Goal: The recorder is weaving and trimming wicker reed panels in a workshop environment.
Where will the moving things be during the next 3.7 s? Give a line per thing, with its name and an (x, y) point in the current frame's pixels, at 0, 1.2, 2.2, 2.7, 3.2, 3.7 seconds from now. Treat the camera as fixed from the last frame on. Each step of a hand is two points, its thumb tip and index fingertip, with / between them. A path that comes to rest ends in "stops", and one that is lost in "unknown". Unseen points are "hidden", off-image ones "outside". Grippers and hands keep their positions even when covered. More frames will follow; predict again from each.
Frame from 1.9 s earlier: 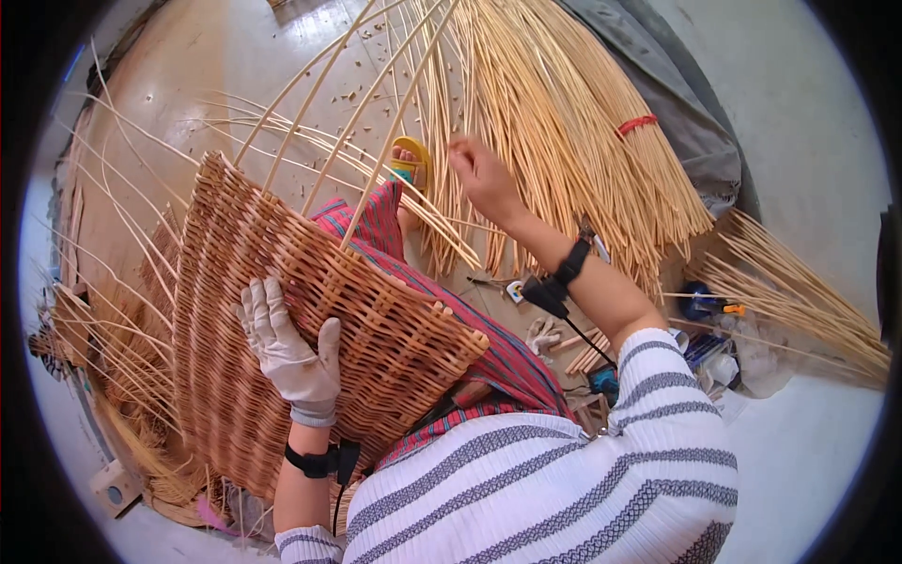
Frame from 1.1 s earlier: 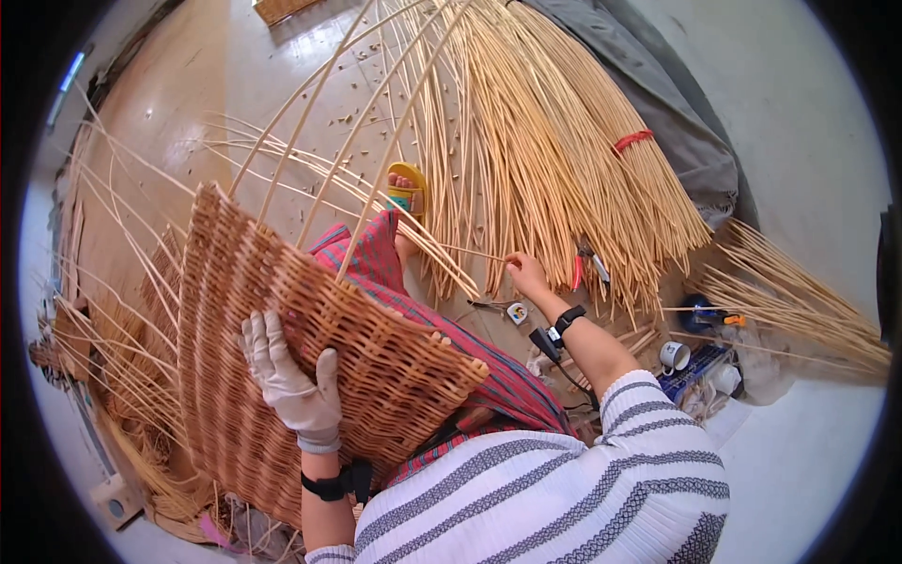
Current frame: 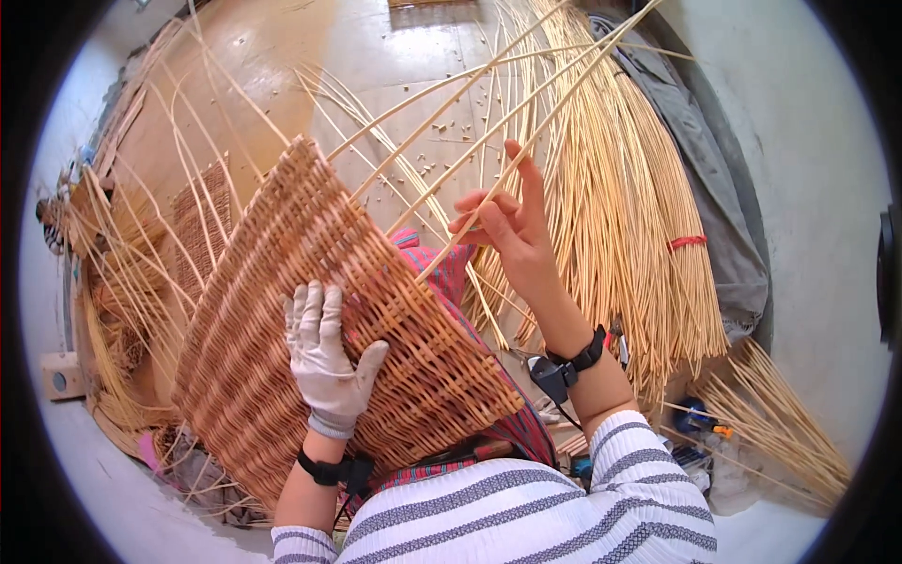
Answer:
woven wicker panel: (327, 331) (367, 341) (362, 344) (368, 346) (368, 342) (351, 347)
left hand: (384, 340)/(329, 289) (361, 331)/(333, 287) (357, 331)/(327, 288) (359, 332)/(330, 286) (361, 330)/(332, 283) (388, 333)/(346, 283)
right hand: (488, 206)/(501, 151) (477, 323)/(473, 328) (586, 330)/(592, 323) (592, 344)/(626, 331) (586, 330)/(599, 321) (590, 478)/(576, 483)

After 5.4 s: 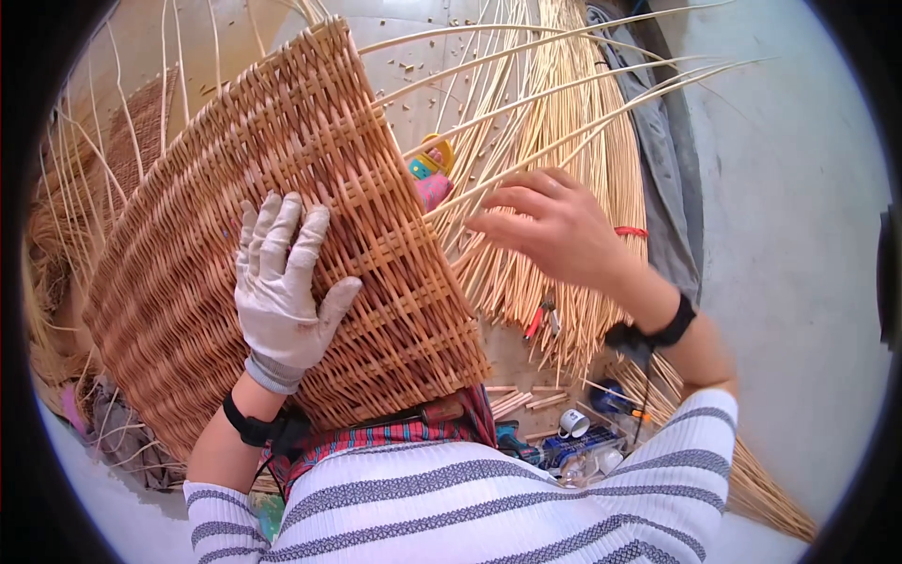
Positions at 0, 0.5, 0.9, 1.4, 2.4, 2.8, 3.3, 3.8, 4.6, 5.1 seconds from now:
woven wicker panel: (279, 254) (286, 251) (283, 267) (280, 246) (232, 287) (198, 319) (199, 309) (195, 317) (223, 285) (265, 271)
thin reed rod: (592, 141) (587, 171) (614, 156) (627, 262) hidden hidden hidden hidden hidden hidden
left hand: (355, 275)/(320, 208) (356, 271)/(321, 208) (355, 268)/(318, 206) (349, 269)/(313, 207) (358, 292)/(332, 235) (350, 286)/(319, 233) (374, 305)/(344, 247) (362, 307)/(332, 257) (355, 321)/(329, 270) (352, 310)/(329, 258)
right hand: (501, 243)/(503, 238) (463, 262)/(479, 250) (485, 247)/(475, 252) (491, 275)/(487, 263) (449, 285)/(451, 276) (471, 280)/(484, 229) (456, 242)/(461, 227) (422, 229)/(425, 234) (500, 269)/(497, 256) (542, 290)/(549, 277)

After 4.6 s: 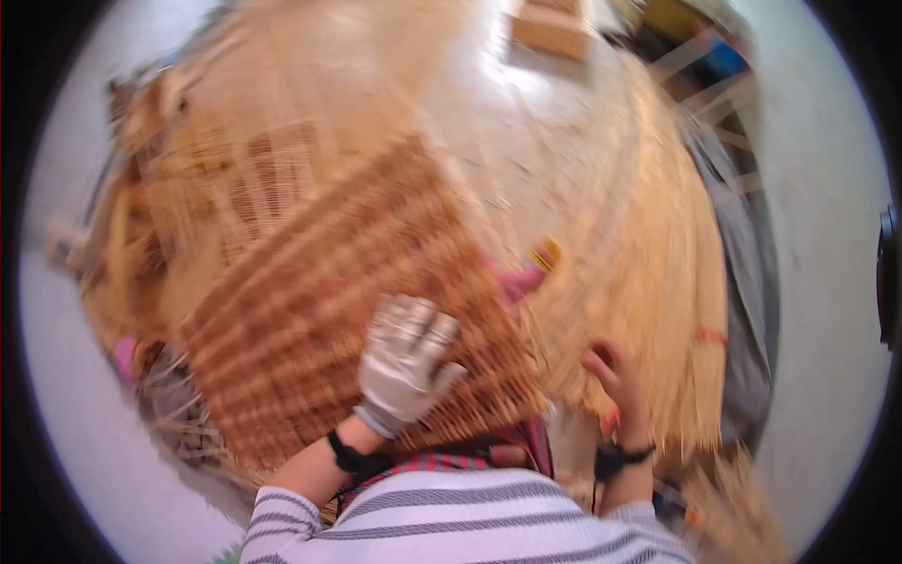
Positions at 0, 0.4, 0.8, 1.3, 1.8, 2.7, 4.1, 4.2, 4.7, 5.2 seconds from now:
woven wicker panel: (359, 310) (399, 310) (397, 309) (395, 305) (406, 298) (402, 310) (411, 315) stops
thick reed rod: hidden (682, 347) (696, 381) (706, 320) (698, 320) (684, 319) stops
thick reed rod: hidden hidden hidden hidden hidden hidden (701, 407) (702, 395) (690, 332) (702, 340)
right hand: (583, 357)/(582, 346) (610, 367)/(618, 358) (575, 360)/(583, 351) (554, 353)/(554, 345) (583, 361)/(578, 351) (550, 407)/(550, 396) (605, 407)/(610, 400) (607, 402)/(611, 396) (590, 378)/(594, 370) (528, 317)/(521, 310)

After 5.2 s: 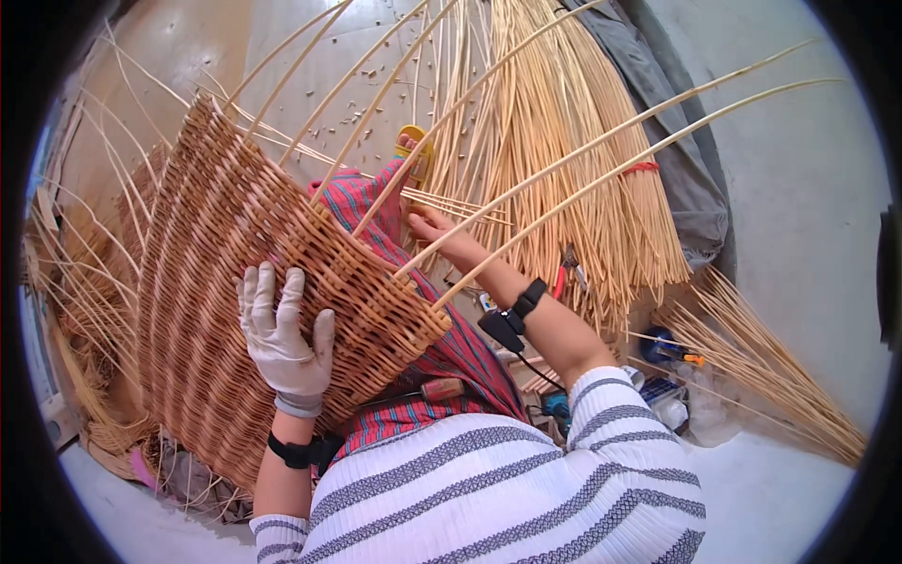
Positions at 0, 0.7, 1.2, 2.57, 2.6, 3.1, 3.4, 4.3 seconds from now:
woven wicker panel: (261, 296) (261, 302) (253, 300) (262, 285) (261, 284) (254, 310) (284, 295) (311, 269)
thick reed rod: (620, 169) (620, 169) (609, 153) (536, 174) (535, 174) (768, 188) stops
wooden-handled knife: (435, 389) (435, 389) (435, 389) (435, 389) (435, 389) (441, 378) (444, 371) (427, 51)
left hand: (324, 307)/(295, 271) (324, 307)/(297, 270) (322, 306)/(298, 267) (379, 343)/(370, 292) (378, 340)/(368, 288) (383, 332)/(365, 284) (413, 334)/(424, 265) (397, 218)/(395, 135)
right hand: (406, 217)/(400, 211) (430, 220)/(427, 225) (498, 250)/(495, 241) (464, 304)/(462, 300) (463, 303)/(462, 298) (451, 399)/(440, 386) (456, 403)/(445, 380) (401, 60)/(429, 66)

